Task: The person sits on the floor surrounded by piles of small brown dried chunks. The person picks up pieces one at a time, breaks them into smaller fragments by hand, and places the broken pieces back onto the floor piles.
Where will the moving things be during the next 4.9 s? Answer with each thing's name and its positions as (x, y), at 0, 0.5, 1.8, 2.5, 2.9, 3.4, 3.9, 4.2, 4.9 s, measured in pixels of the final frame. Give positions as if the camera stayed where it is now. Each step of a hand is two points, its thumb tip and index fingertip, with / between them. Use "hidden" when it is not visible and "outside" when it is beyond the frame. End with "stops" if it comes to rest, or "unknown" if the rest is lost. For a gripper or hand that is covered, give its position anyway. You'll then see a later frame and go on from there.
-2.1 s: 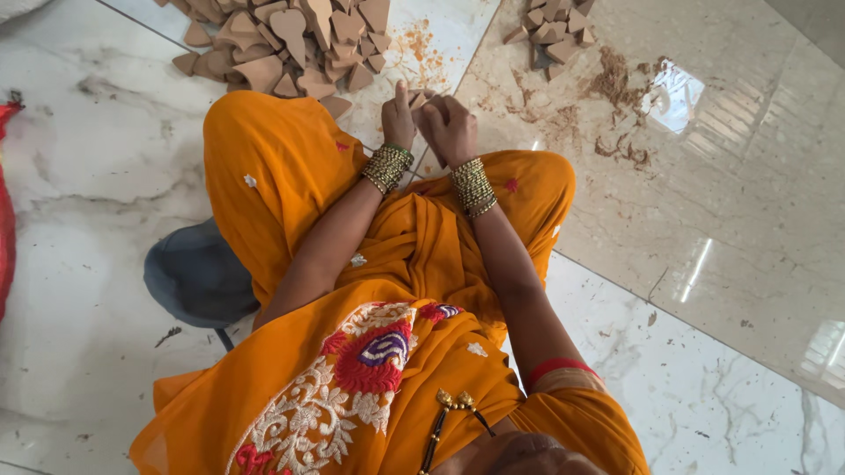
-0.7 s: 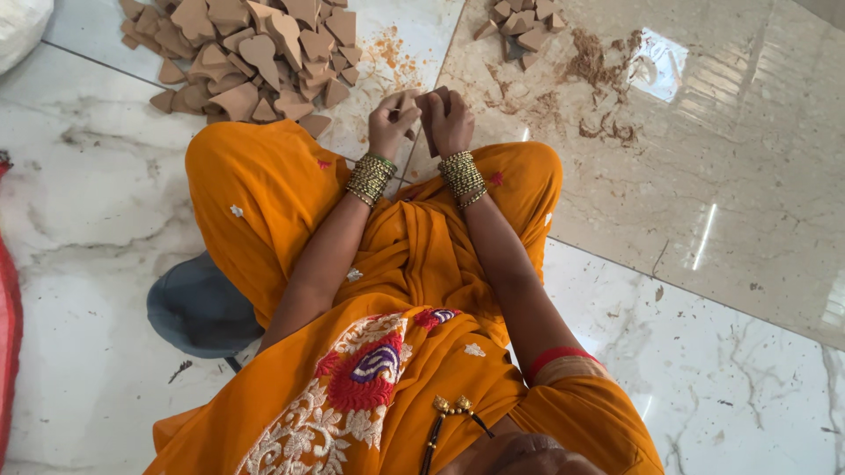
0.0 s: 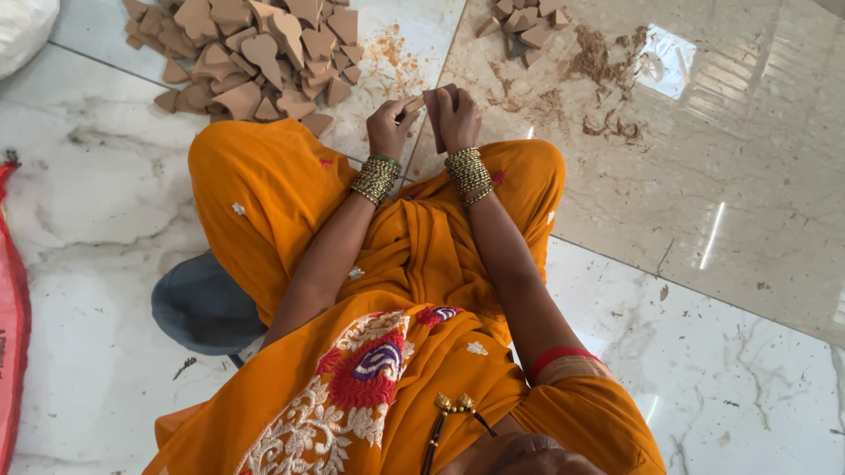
reddish-brown sandpaper piece: (434, 119) (423, 118) (412, 107) (409, 107) (404, 110) (435, 109) (483, 79) (494, 51) (455, 28)
small brown clay chunk: (413, 104) (405, 105) (401, 113) (397, 113) (394, 112) (340, 83) hidden hidden hidden
left hand: (426, 103)/(421, 84) (413, 101)/(408, 86) (410, 106)/(406, 103) (408, 113)/(407, 111) (403, 99)/(395, 106) (347, 52)/(333, 60) (405, 67)/(418, 71) (414, 67)/(428, 73) (418, 69)/(432, 79)
right hand: (436, 74)/(447, 87) (422, 76)/(431, 87) (411, 83)/(425, 89) (407, 84)/(419, 85) (404, 86)/(416, 86) (435, 70)/(446, 77) (487, 40)/(498, 13) (500, 16)/outside outside

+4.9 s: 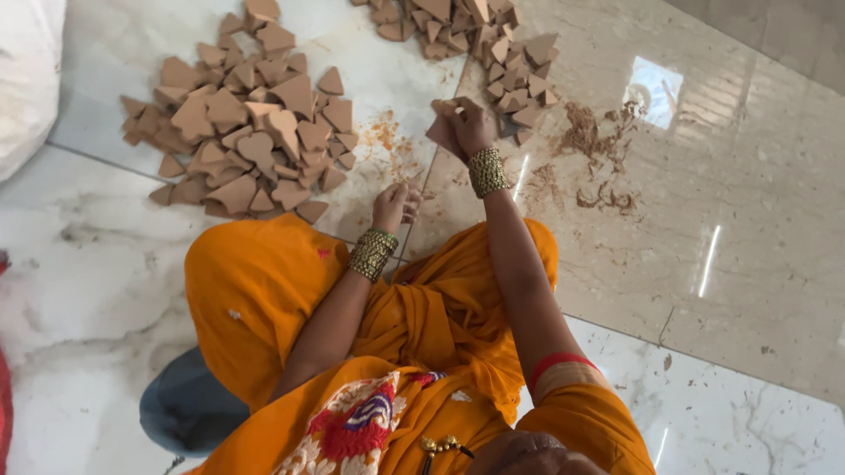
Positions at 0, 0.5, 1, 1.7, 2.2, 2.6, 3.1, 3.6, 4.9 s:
reddish-brown sandpaper piece: (444, 133) (390, 221) (413, 217) (409, 202) (404, 208) (409, 204) (406, 210) (439, 216) (420, 227)
brown triangular clay chunk: (445, 108) (363, 190) (382, 209) (398, 207) (410, 220) (403, 214) (400, 215) stops
left hand: (407, 171)/(422, 177) (346, 165)/(373, 172) (365, 170)/(388, 201) (397, 170)/(406, 190) (416, 186)/(414, 210) (402, 185)/(401, 204) (385, 189)/(385, 188) (396, 188)/(398, 186) (400, 195)/(386, 153)
right hand: (440, 97)/(443, 87) (372, 194)/(364, 189) (401, 177)/(393, 189) (400, 161)/(405, 182) (396, 180)/(413, 181) (407, 173)/(422, 174) (407, 179)/(415, 183) (441, 171)/(434, 189) (423, 189)/(428, 190)

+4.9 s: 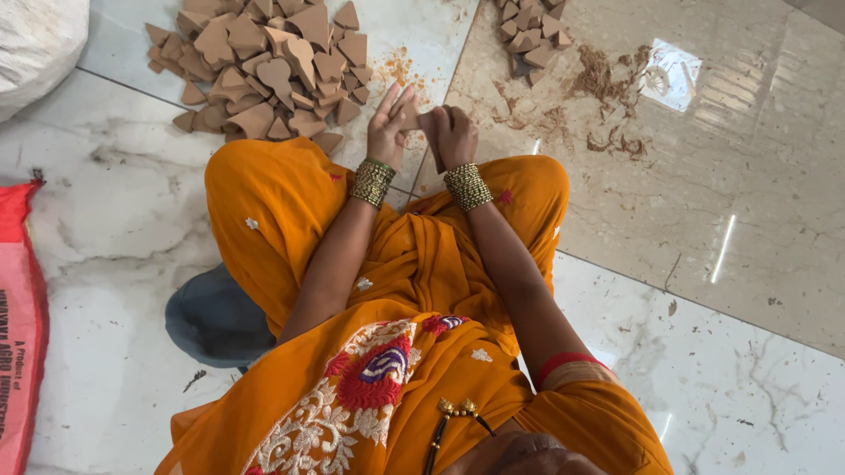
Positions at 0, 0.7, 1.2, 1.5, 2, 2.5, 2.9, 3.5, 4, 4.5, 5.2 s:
reddish-brown sandpaper piece: (430, 136) (443, 130) (443, 120) (446, 131) (443, 129) (449, 129) (443, 127) stops
brown triangular clay chunk: (409, 120) (435, 127) (429, 123) (432, 128) (434, 134) (433, 125) (433, 131) (429, 127) (430, 134) (430, 136) (411, 125)
left hand: (413, 97)/(401, 61) (449, 137)/(449, 84) (448, 131)/(432, 80) (449, 133)/(423, 67) (455, 137)/(428, 67) (447, 127)/(438, 94) (452, 139)/(444, 112) (429, 108)/(438, 115) (431, 99)/(436, 115) (429, 107)/(439, 134) (406, 105)/(418, 127)
right hand: (435, 94)/(439, 101) (454, 82)/(432, 92) (454, 73)/(429, 92) (432, 92)/(421, 115) (437, 90)/(442, 107) (447, 84)/(449, 103) (453, 79)/(451, 97) (436, 85)/(430, 107) (444, 81)/(443, 105) (442, 81)/(441, 107) (447, 84)/(448, 105)

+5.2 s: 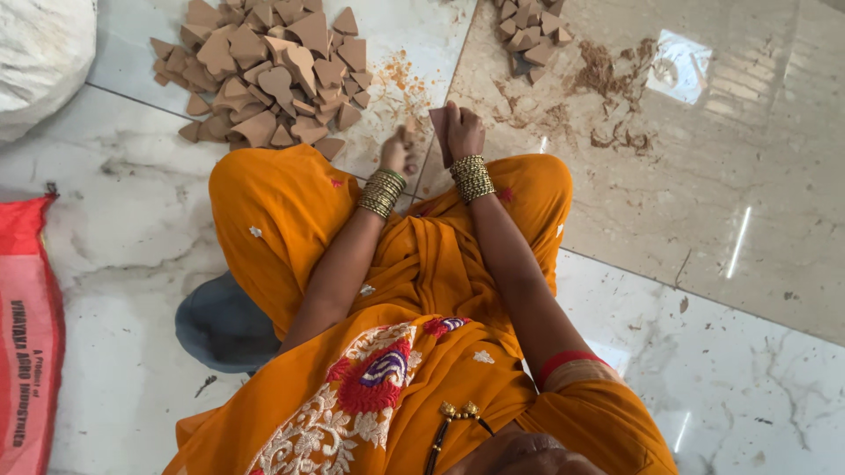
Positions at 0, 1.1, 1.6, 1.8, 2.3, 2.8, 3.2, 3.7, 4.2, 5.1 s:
reddish-brown sandpaper piece: (440, 129) (489, 94) (514, 60) (508, 63) (491, 77) (440, 112) (417, 149) (414, 140) (405, 140) (421, 125)
small tan clay chunk: hidden hidden hidden hidden hidden (429, 80) (408, 126) (404, 137) (406, 135) (410, 132)
left hand: (406, 107)/(417, 129) (405, 108)/(414, 101) (423, 101)/(434, 102) (423, 103)/(435, 103) (424, 102)/(438, 104) (408, 89)/(411, 95) (407, 101)/(410, 106) (432, 132)/(426, 134) (419, 118)/(415, 129) (428, 120)/(417, 110)
right hand: (445, 84)/(447, 106) (490, 58)/(516, 28) (511, 14)/(548, 14) (506, 20)/(551, 11) (475, 38)/(511, 33) (420, 79)/(434, 59) (395, 119)/(403, 112) (403, 105)/(410, 108) (396, 105)/(403, 105) (415, 97)/(423, 92)

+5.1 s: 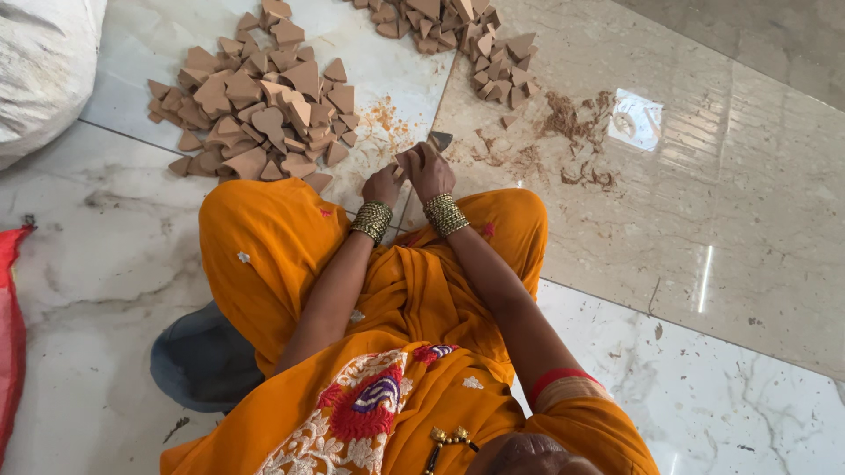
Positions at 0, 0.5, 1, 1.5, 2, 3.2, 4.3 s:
left hand: (416, 160)/(405, 152) (395, 145)/(390, 158) (415, 140)/(412, 142) (397, 130)/(423, 142) (394, 134)/(410, 134) (422, 137)/(405, 159) (406, 165)/(402, 158)
right hand: (404, 140)/(412, 136) (396, 152)/(406, 139) (413, 128)/(422, 121) (399, 133)/(408, 122) (396, 134)/(405, 125) (393, 135)/(395, 130) (395, 144)/(404, 137)

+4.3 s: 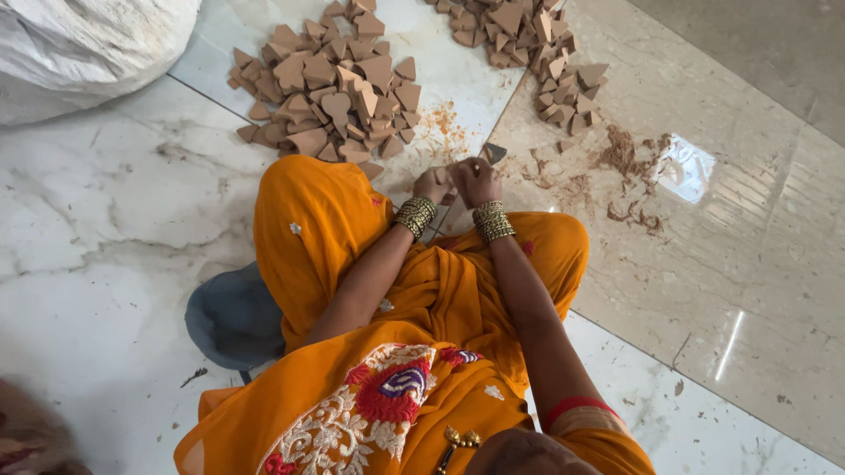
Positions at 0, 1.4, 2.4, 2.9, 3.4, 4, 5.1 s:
reddish-brown sandpaper piece: (457, 181) (492, 172) (480, 173) (458, 179) (457, 178) (447, 198) (465, 177)
dark-faced triangular clay chunk: (494, 153) (494, 153) (435, 172) (434, 174) (437, 173) (424, 165) (446, 180)
left hand: (461, 175)/(458, 167) (452, 147)/(462, 149) (429, 131)/(456, 162) (425, 138)/(447, 171) (437, 130)/(441, 169) (419, 121)/(439, 124) (446, 141)/(459, 135)
right hand: (456, 152)/(465, 147) (491, 137)/(516, 117) (485, 122)/(468, 136) (448, 145)/(449, 141) (448, 145)/(465, 148) (423, 157)/(430, 172) (467, 135)/(471, 151)

